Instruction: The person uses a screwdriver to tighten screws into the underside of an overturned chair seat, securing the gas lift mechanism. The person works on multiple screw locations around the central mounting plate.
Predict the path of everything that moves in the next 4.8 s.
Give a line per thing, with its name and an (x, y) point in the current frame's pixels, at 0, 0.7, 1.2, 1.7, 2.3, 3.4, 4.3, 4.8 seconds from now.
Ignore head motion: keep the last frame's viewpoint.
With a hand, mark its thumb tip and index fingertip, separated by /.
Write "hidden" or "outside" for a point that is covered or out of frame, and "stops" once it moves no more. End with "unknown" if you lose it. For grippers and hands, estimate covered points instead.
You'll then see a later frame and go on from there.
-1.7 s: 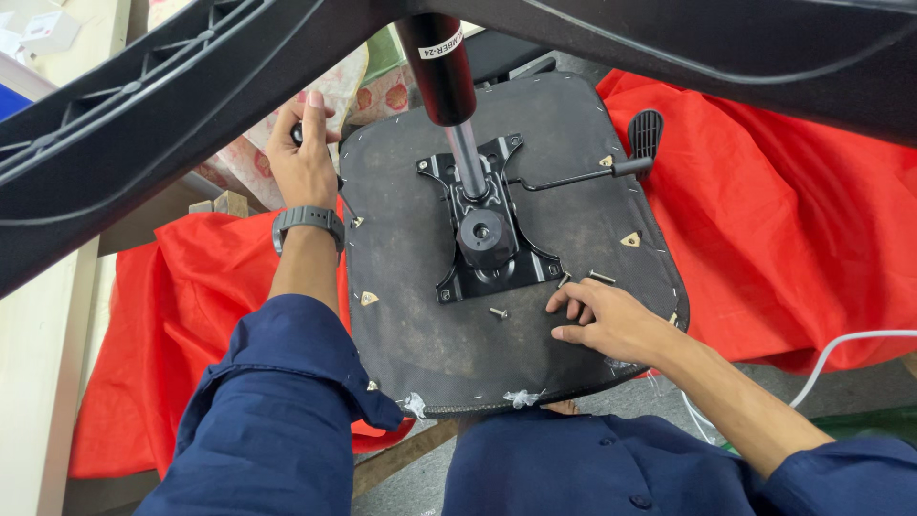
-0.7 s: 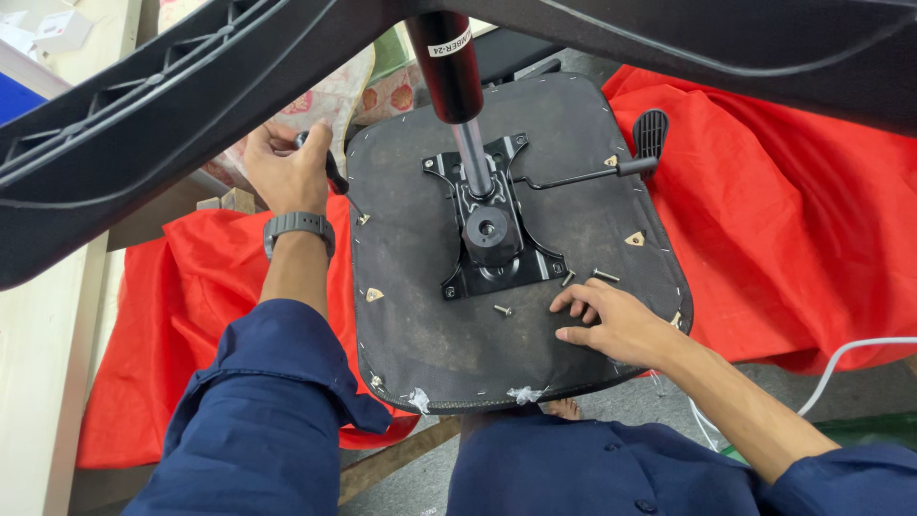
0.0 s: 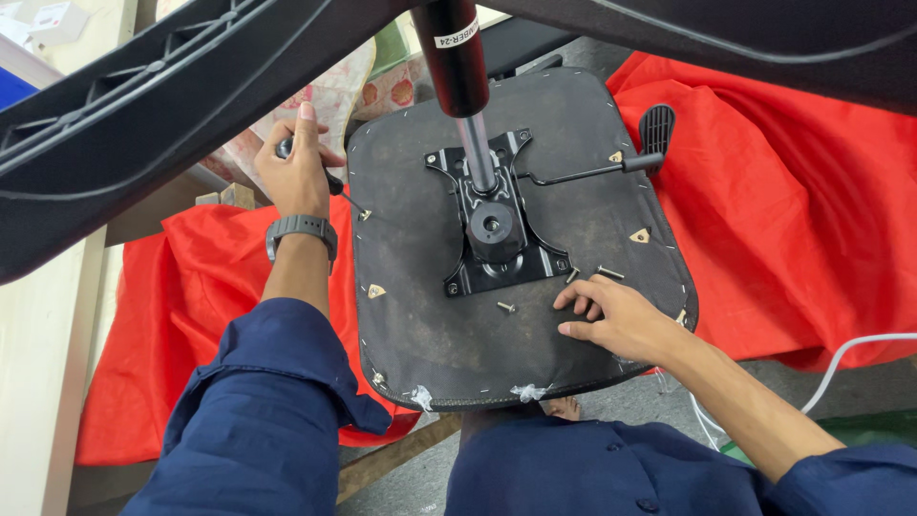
black-handled screwdriver: (332, 182) (320, 192) (334, 181) (333, 168) (343, 163) (339, 180) (348, 180) (322, 163)
left hand: (303, 109)/(322, 136) (277, 136)/(292, 164) (291, 116)/(299, 144) (292, 110)/(305, 117) (326, 110)/(312, 117) (299, 127)/(308, 135) (334, 131)/(332, 153) (328, 126)/(350, 160)
right hand: (564, 333)/(561, 310) (563, 340)/(562, 308) (558, 337)/(562, 305) (552, 337)/(565, 309) (549, 337)/(570, 310) (558, 336)/(581, 319) (555, 333)/(576, 314) (549, 332)/(572, 310)

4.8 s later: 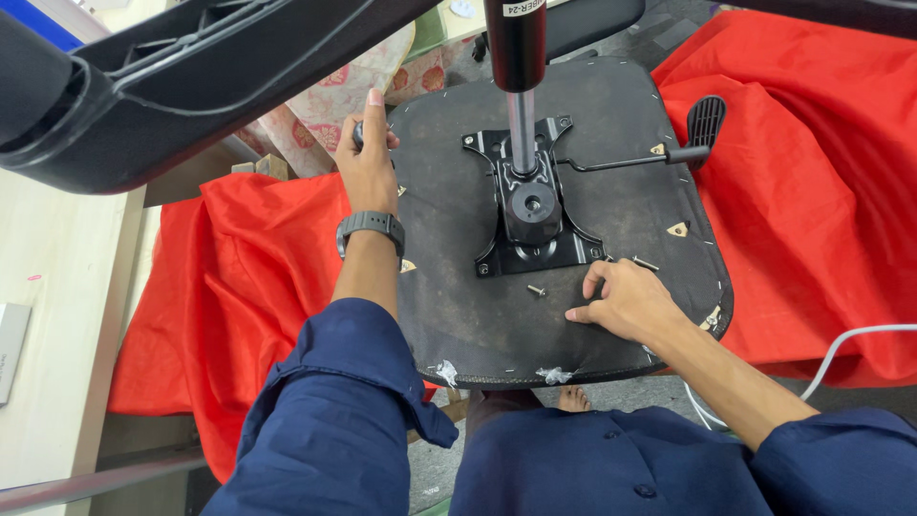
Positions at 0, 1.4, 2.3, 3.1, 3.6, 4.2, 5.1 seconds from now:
black-handled screwdriver: (360, 136) (357, 172) (367, 173) (395, 136) (344, 136) (342, 147) (357, 145)
left hand: (370, 99)/(387, 135) (314, 117)/(327, 140) (338, 122)/(348, 136) (417, 116)/(399, 134) (343, 112)/(355, 121) (347, 108)/(353, 122) (377, 125)/(355, 149)

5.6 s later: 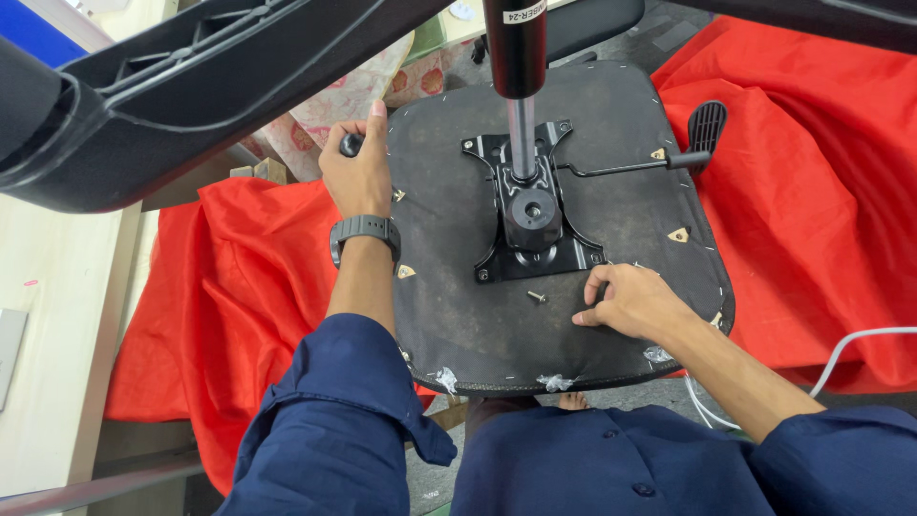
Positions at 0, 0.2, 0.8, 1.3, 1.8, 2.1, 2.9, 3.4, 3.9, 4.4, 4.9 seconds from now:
black-handled screwdriver: (351, 145) (350, 132) (374, 144) (352, 138) (368, 150) (368, 154) (367, 142) (384, 111) (351, 113) (330, 113) (350, 113)
left hand: (378, 104)/(376, 139) (366, 104)/(367, 126) (394, 118)/(374, 133) (362, 92)/(374, 127) (336, 91)/(359, 121) (339, 104)/(339, 130) (322, 90)/(357, 110) (398, 85)/(396, 107) (353, 77)/(374, 104) (332, 79)/(353, 97) (358, 78)/(377, 104)

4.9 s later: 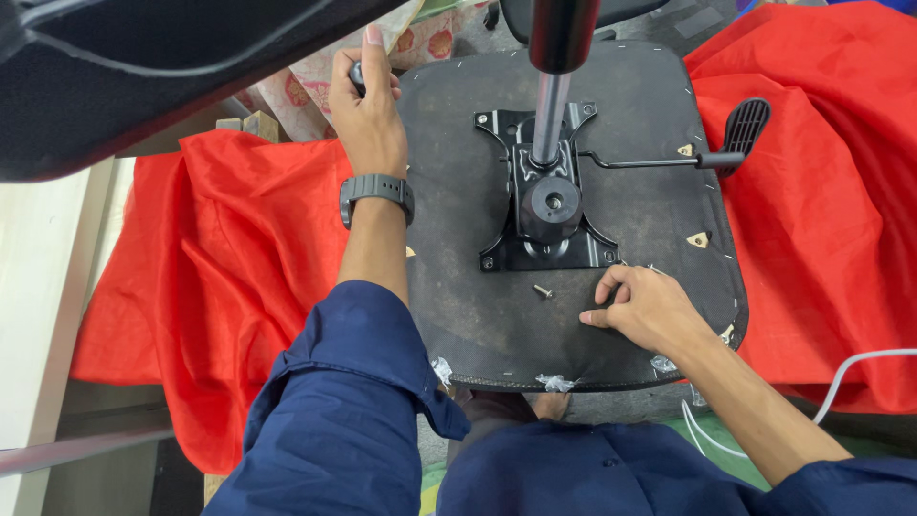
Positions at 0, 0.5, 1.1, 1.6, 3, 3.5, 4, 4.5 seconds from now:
black-handled screwdriver: (358, 77) (344, 88) (378, 118) (350, 101) (378, 127) (394, 119) (388, 129) (384, 135)
left hand: (370, 38)/(388, 69) (342, 56)/(366, 70) (349, 62)/(364, 79) (372, 69)/(375, 68) (342, 77)/(368, 95) (386, 59)/(361, 56) (377, 51)/(377, 69) (358, 70)/(373, 84)

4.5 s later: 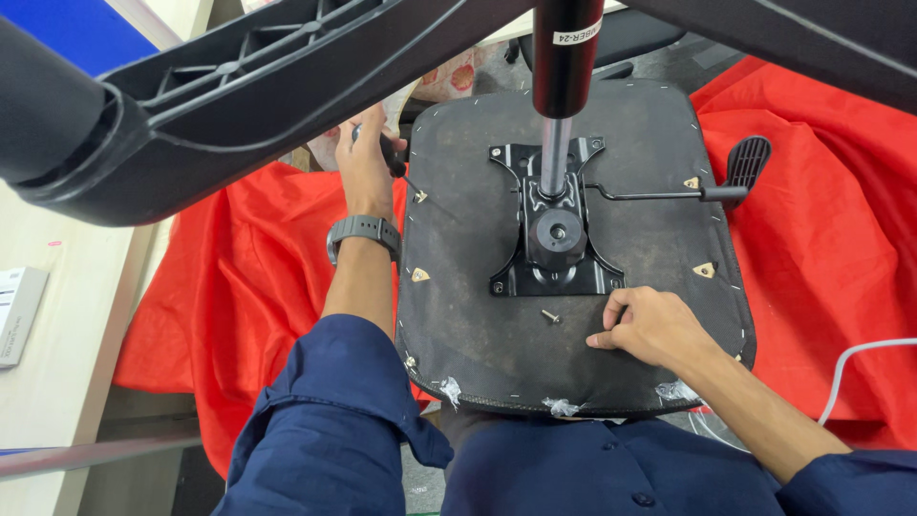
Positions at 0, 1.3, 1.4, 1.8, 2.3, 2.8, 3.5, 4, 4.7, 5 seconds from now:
black-handled screwdriver: (394, 161) (391, 138) (391, 134) (392, 151) (398, 152) (395, 158) (379, 158) (376, 157) (375, 154) (374, 149)
left hand: (371, 102)/(385, 115) (357, 86)/(369, 85) (353, 84)/(351, 67) (364, 97)/(365, 115) (378, 86)/(395, 103) (371, 80)/(386, 121) (345, 97)/(365, 133) (326, 94)/(360, 131) (321, 107)/(357, 126) (326, 106)/(358, 108)

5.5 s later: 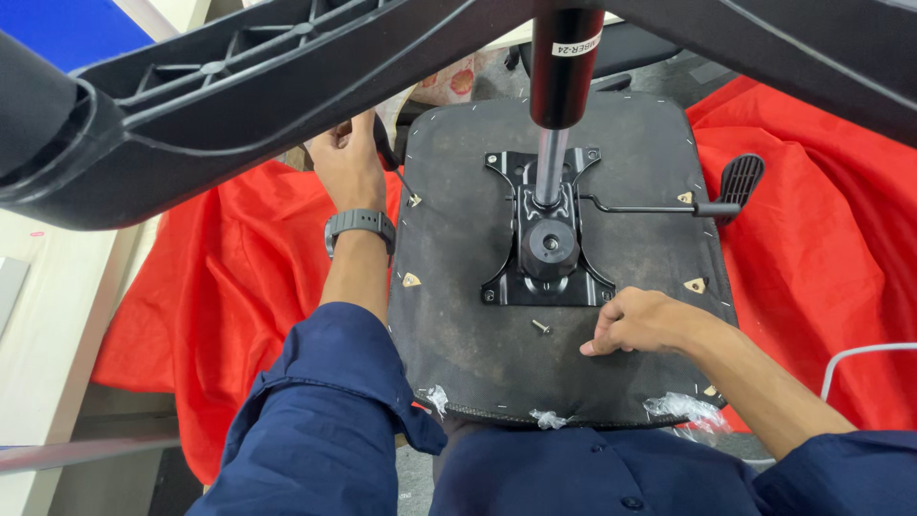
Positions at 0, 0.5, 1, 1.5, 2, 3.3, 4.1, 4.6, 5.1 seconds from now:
black-handled screwdriver: (385, 151) (397, 180) (402, 180) (384, 150) (402, 151) (376, 163) (367, 152) (371, 156) (372, 158)
left hand: (360, 96)/(359, 103) (372, 104)/(373, 106) (385, 97)/(395, 118) (349, 104)/(374, 107) (381, 100)/(399, 111) (354, 93)/(348, 93) (320, 95)/(343, 105) (328, 107)/(358, 122) (332, 108)/(363, 123)
right hand: (585, 355)/(607, 349) (591, 351)/(612, 359) (590, 350)/(611, 357) (588, 344)/(611, 354) (587, 344)/(613, 355) (587, 339)/(612, 347) (585, 332)/(611, 342) (587, 332)/(610, 341) (592, 328)/(615, 335)

